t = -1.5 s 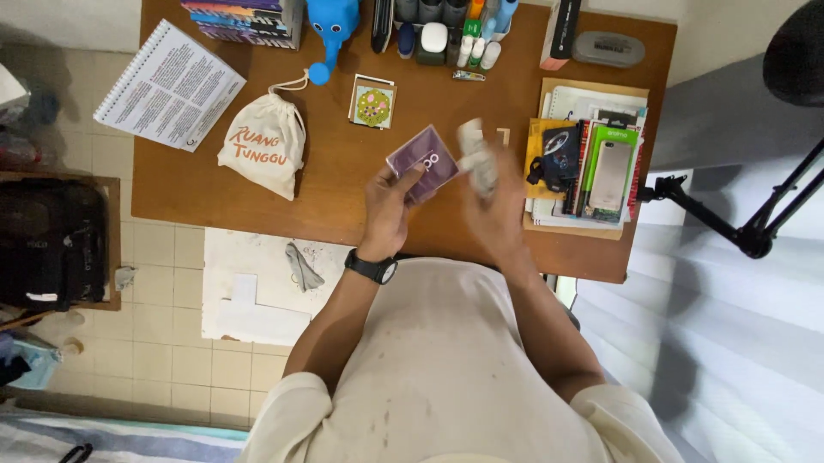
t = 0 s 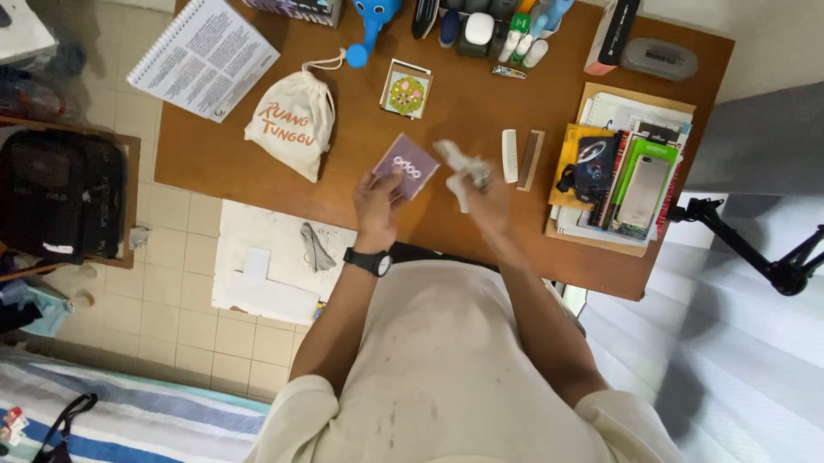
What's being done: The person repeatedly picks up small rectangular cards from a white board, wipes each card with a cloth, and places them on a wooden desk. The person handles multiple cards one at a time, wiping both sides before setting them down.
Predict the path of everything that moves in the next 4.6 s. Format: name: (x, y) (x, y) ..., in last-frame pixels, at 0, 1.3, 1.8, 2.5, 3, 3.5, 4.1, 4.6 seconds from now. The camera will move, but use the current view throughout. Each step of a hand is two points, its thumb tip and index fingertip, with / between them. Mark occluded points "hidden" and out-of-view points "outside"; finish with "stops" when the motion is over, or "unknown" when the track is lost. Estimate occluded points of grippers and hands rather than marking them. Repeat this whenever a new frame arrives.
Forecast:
purple odoo card: (406, 167) (406, 94) (412, 84) stops
light grey wiping cloth: (462, 172) (433, 201) stops
left hand: (401, 169)/(391, 167) (389, 104)/(387, 82) (377, 105)/(375, 84) (398, 285)/(397, 274) (370, 338)/(368, 332) (343, 335)/(331, 333) (336, 330)/(320, 331) (336, 313)/(319, 313)
right hand: (463, 172)/(470, 166) (418, 107)/(423, 90) (428, 129)/(433, 114) (393, 253)/(383, 251) (371, 320)/(367, 319) (344, 319)/(343, 314) (333, 317)/(331, 309) (334, 300)/(334, 295)

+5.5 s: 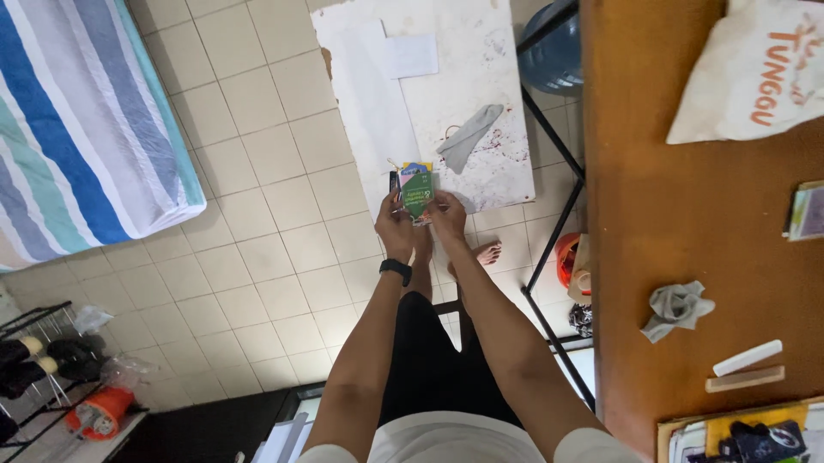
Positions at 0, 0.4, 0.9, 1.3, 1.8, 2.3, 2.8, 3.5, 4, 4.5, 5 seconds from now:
light grey wiping cloth: (677, 309) (677, 309) (693, 303) (803, 365) outside outside outside outside outside outside outside
green patterned card: (415, 194) (456, 214) (720, 379) outside outside outside outside outside outside outside outside
left hand: (401, 213)/(396, 188) (451, 223)/(440, 202) (758, 376)/(761, 333) outside outside outside outside outside outside outside outside
right hand: (427, 202)/(430, 193) (479, 223)/(478, 209) (737, 350)/(755, 335) outside outside outside outside outside outside outside outside

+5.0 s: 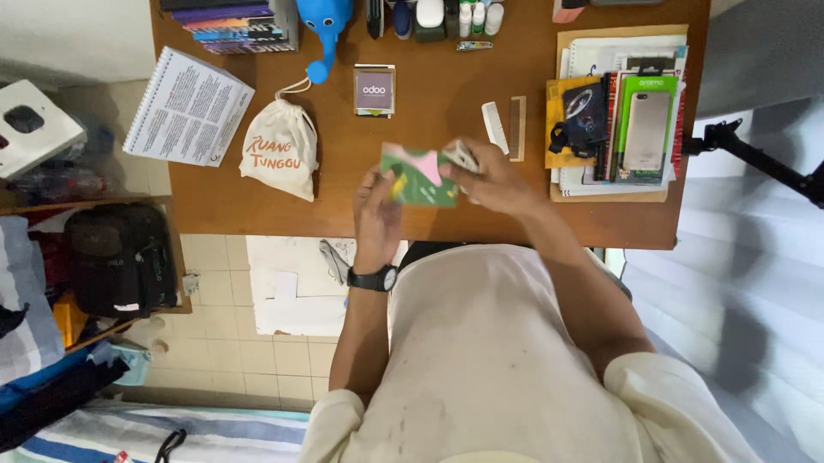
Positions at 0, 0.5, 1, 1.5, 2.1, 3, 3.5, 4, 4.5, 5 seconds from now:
light grey wiping cloth: (462, 157) (472, 169) (446, 148) (435, 172) (455, 208) (407, 207) stops
green patterned card: (420, 176) (455, 197) (465, 181) (468, 150) (428, 169) (423, 135) (428, 92) (423, 89) stops
left hand: (389, 173)/(390, 160) (447, 194)/(446, 176) (446, 180)/(443, 176) (455, 184)/(454, 174) (413, 172)/(411, 173) (404, 135)/(401, 130) (426, 124)/(422, 108) (433, 132)/(422, 112) (369, 232)/(362, 219) (364, 329)/(358, 325)
right hand: (444, 169)/(440, 166) (460, 167)/(463, 157) (448, 175)/(445, 173) (465, 182)/(444, 148) (433, 190)/(437, 191) (430, 149)/(434, 142) (433, 106)/(443, 107) (432, 106)/(443, 108) (372, 206)/(372, 203) (359, 305)/(360, 303)

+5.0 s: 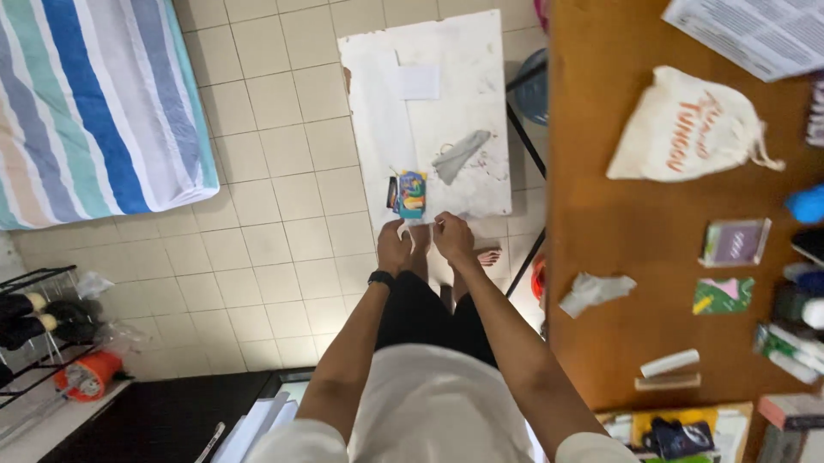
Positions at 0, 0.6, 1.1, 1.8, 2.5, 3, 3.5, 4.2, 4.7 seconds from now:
blue multicolored illustrated card: (411, 193) (407, 185) (409, 185) (409, 189) (396, 177) (404, 132) (422, 110) (429, 110) hidden
teal and yellow card stack: (408, 197) (408, 197) (408, 197) (402, 191) (396, 193) (402, 152) (416, 128) (420, 128) (410, 130)
left hand: (405, 232)/(403, 218) (404, 208)/(403, 191) (405, 211)/(407, 188) (403, 205)/(382, 188) (396, 191)/(392, 191) (404, 147)/(400, 142) (418, 134)/(403, 113) (419, 127)/(415, 116) (400, 108)/(393, 93)
right hand: (436, 224)/(435, 220) (415, 194)/(420, 195) (419, 194)/(421, 198) (408, 198)/(422, 191) (401, 183)/(406, 183) (411, 144)/(419, 142) (426, 123)/(434, 122) (425, 126)/(435, 128) (408, 93)/(408, 77)

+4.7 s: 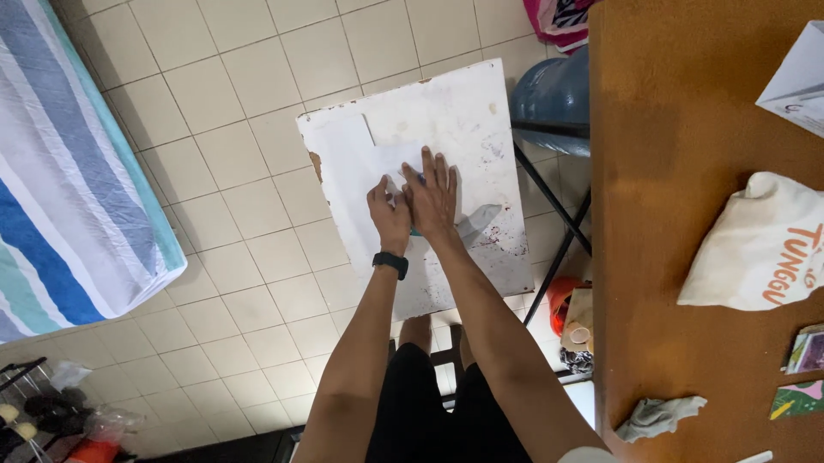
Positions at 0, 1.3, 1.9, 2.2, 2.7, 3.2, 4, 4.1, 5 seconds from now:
light grey wiping cloth: (659, 415) (659, 415) (659, 415) (659, 415) (638, 421) outside outside outside outside
blue multicolored illustrated card: hidden (435, 201) (458, 224) (580, 378) outside outside outside outside outside
teal and yellow card stack: (409, 213) (421, 209) (428, 208) stops
left hand: (396, 196)/(384, 176) (424, 227)/(423, 207) (444, 231)/(447, 217) (607, 379)/(614, 364) outside outside outside outside outside
right hand: (405, 185)/(403, 165) (429, 216)/(443, 215) (469, 237)/(471, 243) (596, 397)/(599, 393) (685, 445)/(686, 436) outside outside outside outside

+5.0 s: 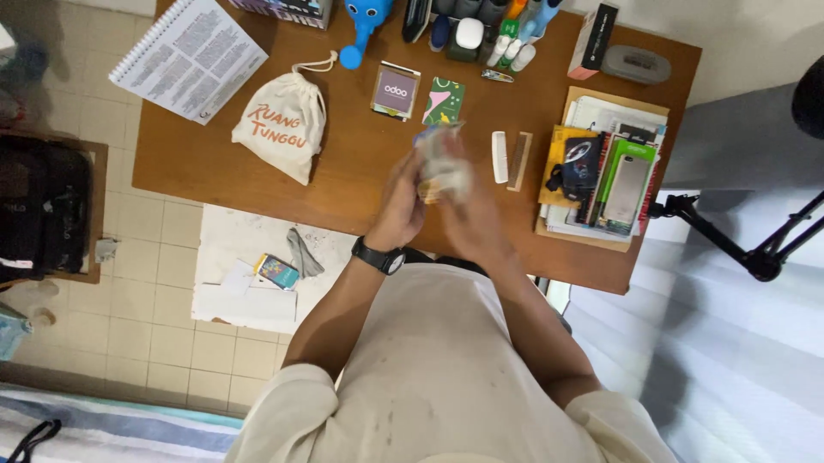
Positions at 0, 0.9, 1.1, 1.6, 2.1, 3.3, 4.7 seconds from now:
light grey wiping cloth: (442, 162) (445, 155) (506, 146) (434, 163) (464, 172) (390, 197) (384, 207)
blue multicolored illustrated card: (429, 165) (441, 139) (461, 147) (437, 146) (440, 190) (363, 157) (443, 95)
left hand: (422, 149)/(432, 155) (442, 136)/(457, 140) (451, 129)/(469, 131) (436, 138)/(449, 151) (448, 168)/(451, 171) (360, 134)/(361, 146) (445, 121)/(438, 101)
right hand: (434, 188)/(438, 157) (465, 185)/(465, 140) (503, 136)/(500, 127) (455, 189)/(454, 143) (443, 173)/(447, 172) (375, 182)/(376, 187) (455, 112)/(453, 102)

